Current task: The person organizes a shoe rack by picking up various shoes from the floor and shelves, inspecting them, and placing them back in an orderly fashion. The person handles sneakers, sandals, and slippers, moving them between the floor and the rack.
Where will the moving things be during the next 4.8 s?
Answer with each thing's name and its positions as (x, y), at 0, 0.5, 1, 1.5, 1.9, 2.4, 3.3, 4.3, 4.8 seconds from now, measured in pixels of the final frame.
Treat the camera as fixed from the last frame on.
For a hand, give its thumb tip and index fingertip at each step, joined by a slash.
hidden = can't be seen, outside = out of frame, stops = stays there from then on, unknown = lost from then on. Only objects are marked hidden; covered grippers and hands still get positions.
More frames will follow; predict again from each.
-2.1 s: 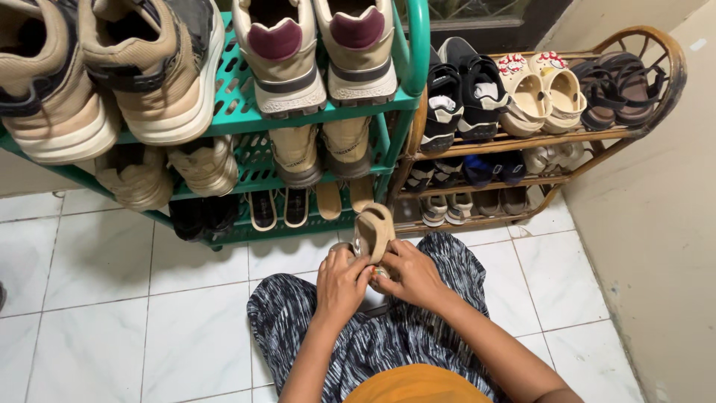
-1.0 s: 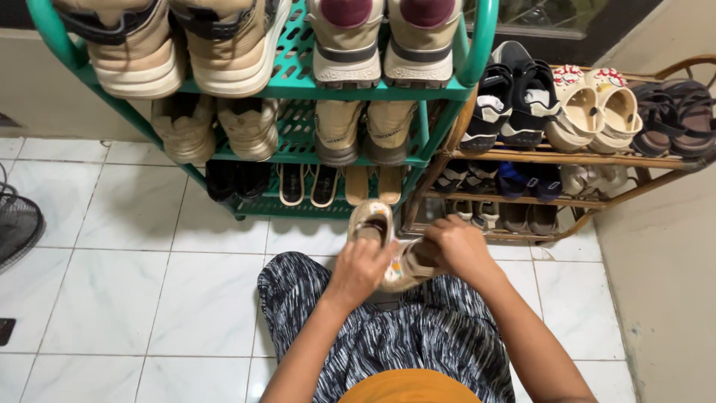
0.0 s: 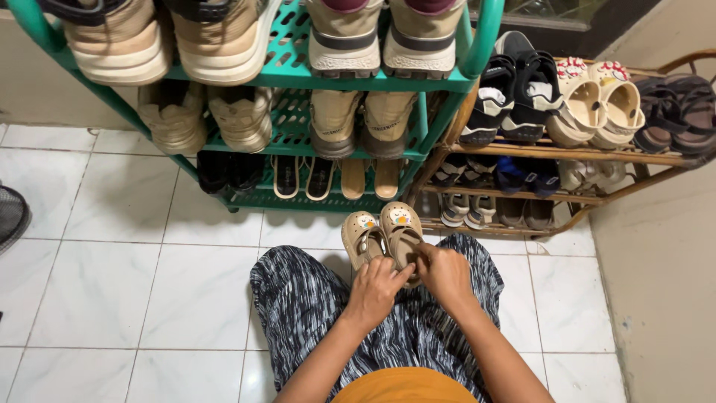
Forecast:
beige child's clog with cartoon charm: (365, 243) (363, 247) (371, 251) (376, 247) (378, 242) (382, 239) (404, 230) (435, 234) (483, 222)
beige child's clog with cartoon charm: (404, 238) (402, 240) (413, 245) (416, 250) (418, 245) (414, 255) (436, 241) (475, 243) (519, 236)
left hand: (390, 281)/(410, 264) (403, 282)/(397, 272) (397, 286)/(399, 277) (401, 288)/(403, 279) (399, 291)/(407, 277) (401, 288)/(401, 279) (407, 280)/(413, 266) (432, 292)/(449, 271) (471, 283)/(497, 269)
right hand: (419, 257)/(417, 247) (413, 257)/(412, 245) (410, 289)/(400, 260) (406, 289)/(395, 257) (405, 290)/(399, 268) (400, 290)/(399, 270) (405, 284)/(412, 265) (444, 288)/(449, 264) (489, 277)/(492, 259)

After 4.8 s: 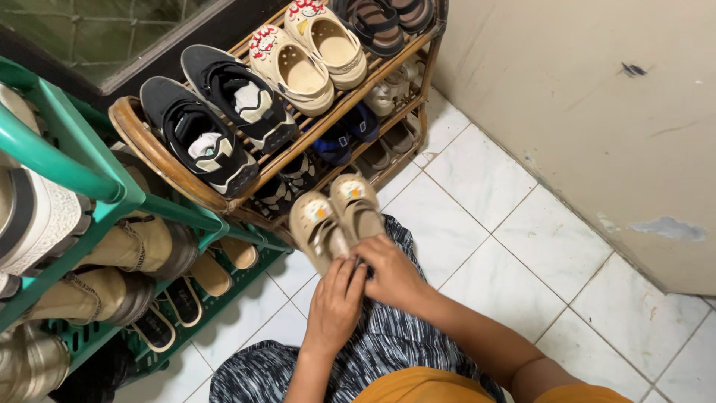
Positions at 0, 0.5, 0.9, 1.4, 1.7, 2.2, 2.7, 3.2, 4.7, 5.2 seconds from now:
beige child's clog with cartoon charm: (320, 231) (395, 190) (414, 187) (402, 186) (404, 192) (397, 199) (364, 218) (353, 212) (328, 237) (327, 239)
beige child's clog with cartoon charm: (360, 213) (434, 175) (453, 176) (439, 173) (442, 178) (434, 182) (397, 196) (386, 191) (348, 207) (348, 208)
left hand: (354, 289)/(359, 263) (336, 139)/(328, 91) (327, 134)/(323, 85) (317, 131)/(321, 86) (315, 132)/(320, 87) (347, 208)/(341, 172) (375, 265)/(354, 225) (377, 260)/(361, 233) (357, 269)/(333, 239) (354, 258)/(350, 236)
right hand: (365, 269)/(355, 253) (410, 222)/(422, 210) (426, 218)/(437, 207) (416, 219)/(427, 207) (419, 224)/(430, 212) (415, 231)/(425, 218) (385, 251)/(393, 234) (376, 252)/(381, 230) (350, 254)/(352, 240) (357, 254)/(358, 233)

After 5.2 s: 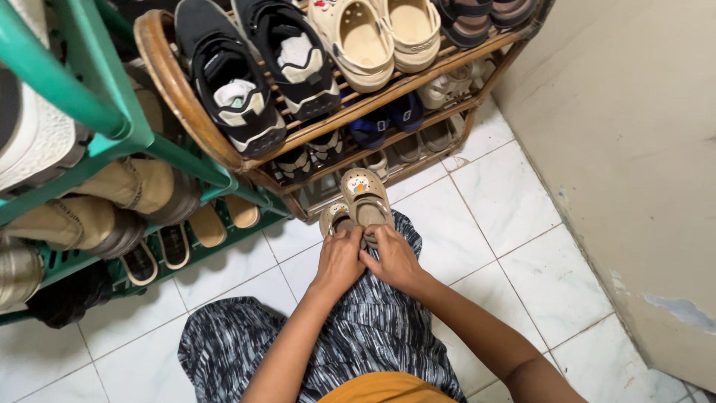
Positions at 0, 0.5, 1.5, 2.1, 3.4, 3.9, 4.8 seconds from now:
beige child's clog with cartoon charm: (338, 228) (337, 229) (309, 227) (308, 228) (320, 223) (309, 224) (301, 260)
beige child's clog with cartoon charm: (368, 204) (361, 203) (343, 208) (341, 212) (356, 206) (363, 206) (350, 235)
left hand: (359, 255)/(361, 233) (368, 244)/(362, 237) (334, 242)/(333, 237) (332, 245)/(331, 238) (342, 253)/(348, 232) (329, 272)/(331, 255) (325, 288)/(303, 287)
right hand: (364, 253)/(371, 232) (377, 239)/(378, 219) (351, 187)/(354, 172) (358, 181)/(367, 178) (368, 214)/(356, 215) (378, 224)/(356, 214) (368, 254)/(340, 245)

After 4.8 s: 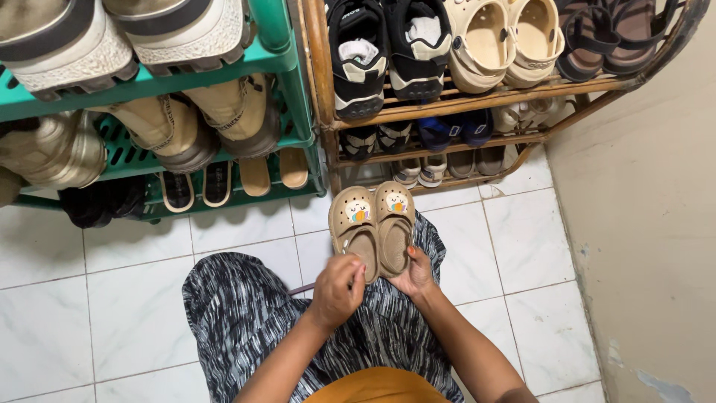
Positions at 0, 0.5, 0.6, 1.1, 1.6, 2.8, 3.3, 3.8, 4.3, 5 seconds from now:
beige child's clog with cartoon charm: (355, 233) (341, 247) (340, 247) (331, 239) (326, 243) (321, 238) (312, 238) (312, 246) (316, 245) (333, 240)
beige child's clog with cartoon charm: (394, 227) (385, 235) (384, 236) (380, 229) (369, 232) (359, 226) (345, 222) (346, 225) (351, 221) (368, 222)
left hand: (366, 266)/(355, 257) (349, 267)/(332, 240) (342, 264)/(333, 242) (333, 254)/(320, 229) (309, 242)/(321, 233) (296, 231)/(323, 221) (288, 238)/(311, 221) (290, 246)/(312, 229) (296, 246)/(317, 229) (318, 234)/(333, 225)
right hand: (408, 248)/(378, 234) (400, 259)/(372, 247) (400, 257)/(375, 246) (387, 260)/(390, 223) (380, 262)/(382, 217) (357, 240)/(373, 228) (323, 259)/(344, 246) (328, 258)/(345, 246) (335, 254)/(351, 241) (357, 245)/(368, 249)

